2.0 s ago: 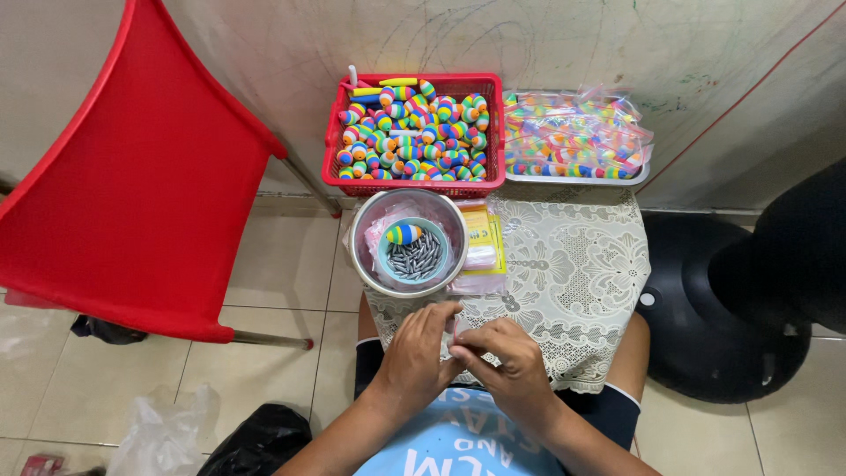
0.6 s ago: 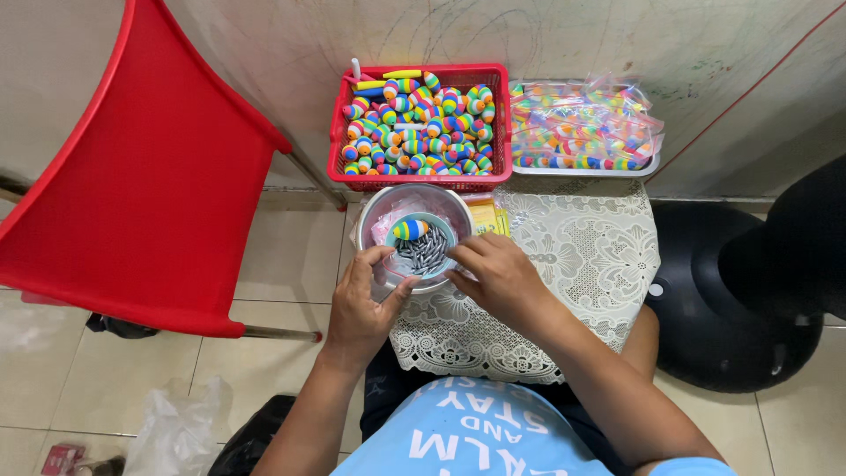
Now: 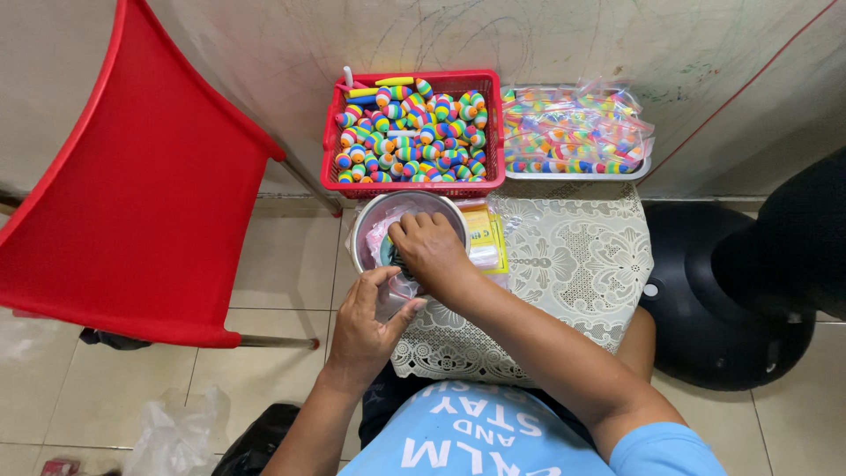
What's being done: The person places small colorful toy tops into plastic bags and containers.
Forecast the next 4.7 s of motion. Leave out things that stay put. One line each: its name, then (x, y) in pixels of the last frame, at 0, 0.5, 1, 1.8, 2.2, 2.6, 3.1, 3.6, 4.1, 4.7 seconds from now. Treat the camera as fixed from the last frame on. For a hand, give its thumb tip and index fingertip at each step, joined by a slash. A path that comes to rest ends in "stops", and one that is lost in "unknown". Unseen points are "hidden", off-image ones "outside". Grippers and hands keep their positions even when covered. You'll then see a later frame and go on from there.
rainbow striped toy top with wide blue band: (437, 232) (473, 227) (506, 254) (486, 275) (472, 288) (459, 287) (453, 289) (456, 291) (458, 299) (471, 304)
small clear zip bag: (395, 294) (427, 271) (474, 273) (472, 283) (476, 282) (466, 285) (464, 286) (467, 290) (466, 296) (476, 297)
left hand: (422, 303)/(395, 271) (448, 281)/(422, 248) (495, 288)/(477, 248) (498, 302)/(483, 257) (496, 295)/(483, 255) (488, 298)/(474, 272) (492, 299)/(473, 268) (480, 300)/(465, 271) (484, 303)/(481, 283) (482, 291)/(480, 288)
right hand: (401, 242)/(400, 234) (473, 239)/(486, 205) (507, 269)/(526, 237) (476, 294)/(503, 269) (486, 285)/(489, 291) (495, 294)/(489, 296) (496, 298)/(492, 298) (486, 305)/(487, 297) (485, 306)/(485, 305) (487, 304)/(489, 300)

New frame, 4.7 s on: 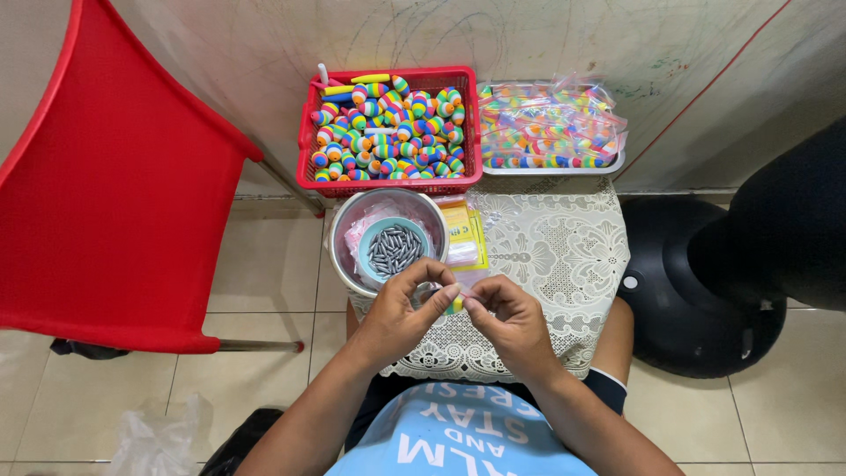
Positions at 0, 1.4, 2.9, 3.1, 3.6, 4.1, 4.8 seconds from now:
rainbow striped toy top with wide blue band: (447, 303) (458, 320) (422, 292) (449, 316) (454, 317) (530, 245) (506, 79)
small clear zip bag: (452, 296) (461, 312) (441, 291) (464, 315) (460, 314) (535, 245) (510, 76)
left hand: (457, 289)/(456, 287) (465, 302)/(462, 303) (426, 286)/(424, 286) (463, 316)/(462, 313) (460, 311)/(459, 302) (432, 299)/(430, 283) (402, 307)/(402, 292)
right hand: (465, 303)/(467, 298) (468, 307)/(468, 309) (469, 319)/(477, 299) (460, 322)/(458, 308) (465, 318)/(456, 314) (550, 254)/(543, 238) (520, 71)/(513, 76)

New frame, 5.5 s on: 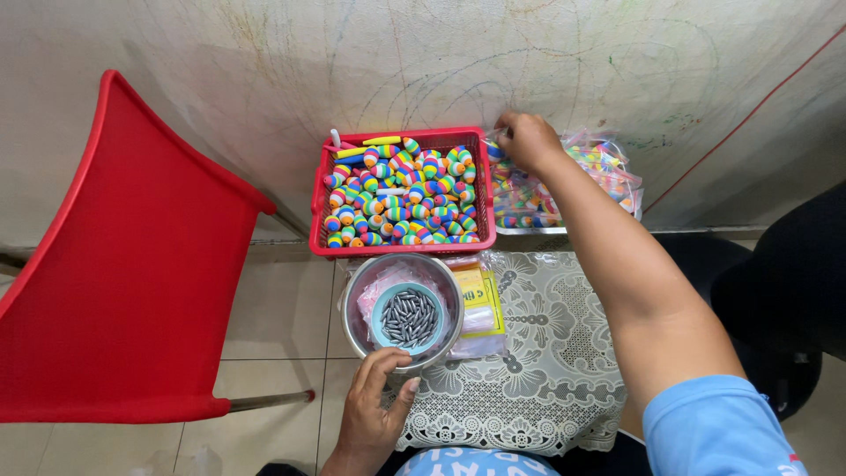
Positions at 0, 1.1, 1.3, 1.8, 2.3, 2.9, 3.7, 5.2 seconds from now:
rainbow striped toy top with pink band: hidden hidden hidden hidden hidden hidden (419, 201) (434, 324)
left hand: (412, 381)/(410, 360) (422, 371)/(417, 349) (389, 351)/(380, 335) (384, 340)/(381, 334) (407, 317)/(408, 318) (389, 153)/(385, 150) (420, 211)/(420, 183) (388, 284)/(382, 274)
right hand: (498, 135)/(499, 130) (544, 300)/(539, 295) (526, 339)/(525, 325) (517, 344)/(518, 335) stops

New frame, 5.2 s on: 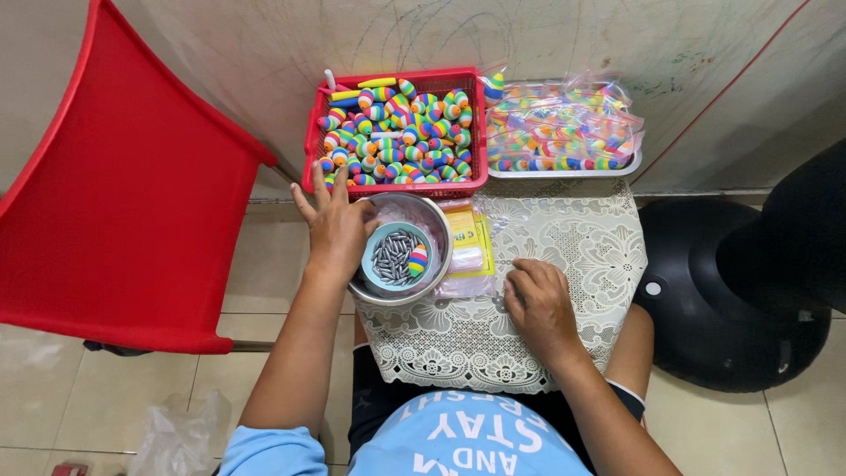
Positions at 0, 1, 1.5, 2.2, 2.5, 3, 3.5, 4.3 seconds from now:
small clear zip bag: hidden hidden hidden (384, 207) (387, 171) (450, 276) (441, 284) (445, 294)
left hand: (378, 225)/(371, 215) (388, 216)/(383, 209) (386, 219)/(375, 209) (386, 216)/(380, 211) (369, 187)/(359, 188) (417, 268)/(416, 265) (414, 271)/(420, 275) (390, 271)/(406, 276)
right hand: (506, 282)/(508, 278) (505, 282)/(507, 279) (506, 281)/(506, 279) (506, 280)/(506, 279) (508, 279)/(507, 279) (480, 284)/(471, 272) (460, 291)/(455, 284) (479, 291)/(476, 286)

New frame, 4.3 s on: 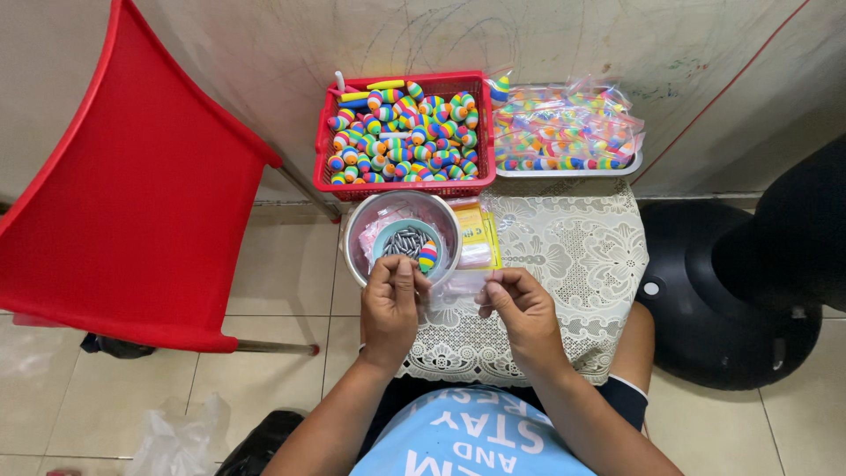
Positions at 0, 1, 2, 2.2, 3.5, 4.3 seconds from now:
small clear zip bag: (457, 287) (471, 290) (479, 297) (478, 309) (410, 284) (374, 273)
left hand: (404, 264)/(419, 269) (490, 337)/(486, 267) (467, 303)/(458, 270) (456, 307)/(452, 312) (429, 285)/(417, 265) (389, 284)/(382, 249)
right hand: (490, 284)/(487, 280) (469, 293)/(493, 320) (499, 317)/(498, 307) (495, 326)/(492, 319) (476, 277)/(465, 272) (416, 258)/(411, 239)

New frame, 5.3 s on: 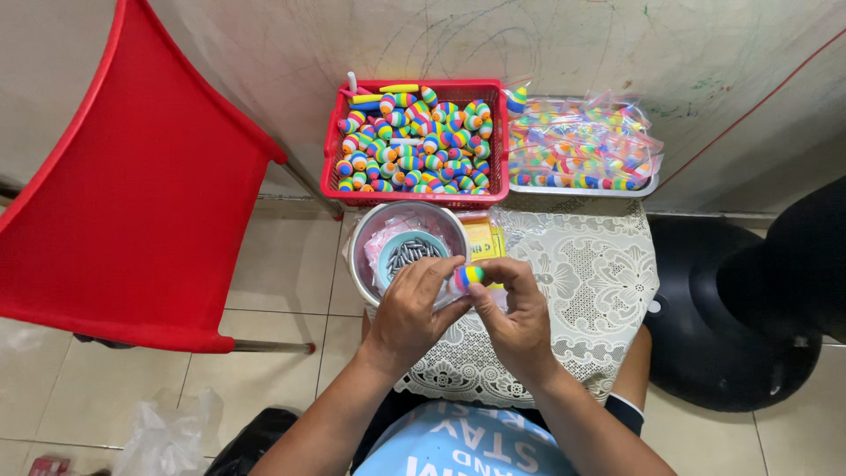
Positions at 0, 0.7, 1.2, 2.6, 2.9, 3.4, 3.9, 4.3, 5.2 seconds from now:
rainbow striped toy top with pink band: (468, 278) (460, 291) (459, 295) (470, 328) (466, 332) (460, 334) (457, 330) (457, 325) (465, 316)
small clear zip bag: (448, 288) (469, 290) (467, 292) (478, 318) (473, 323) (469, 325) (466, 320) (464, 319) (468, 306)
left hand: (479, 300)/(464, 256) (464, 298)/(461, 278) (467, 299)/(461, 282) (487, 315)/(486, 316) (483, 323)/(477, 322) (479, 326)/(475, 324) (460, 315)/(460, 310) (454, 308)/(455, 305) (460, 295)/(453, 283)
right hand: (476, 287)/(486, 266) (490, 289)/(478, 301) (480, 300)/(474, 298) (489, 321)/(488, 316) (482, 324)/(484, 326) (480, 327)/(480, 331) (479, 333)/(483, 338) (481, 334)/(484, 340) (472, 310)/(466, 303)

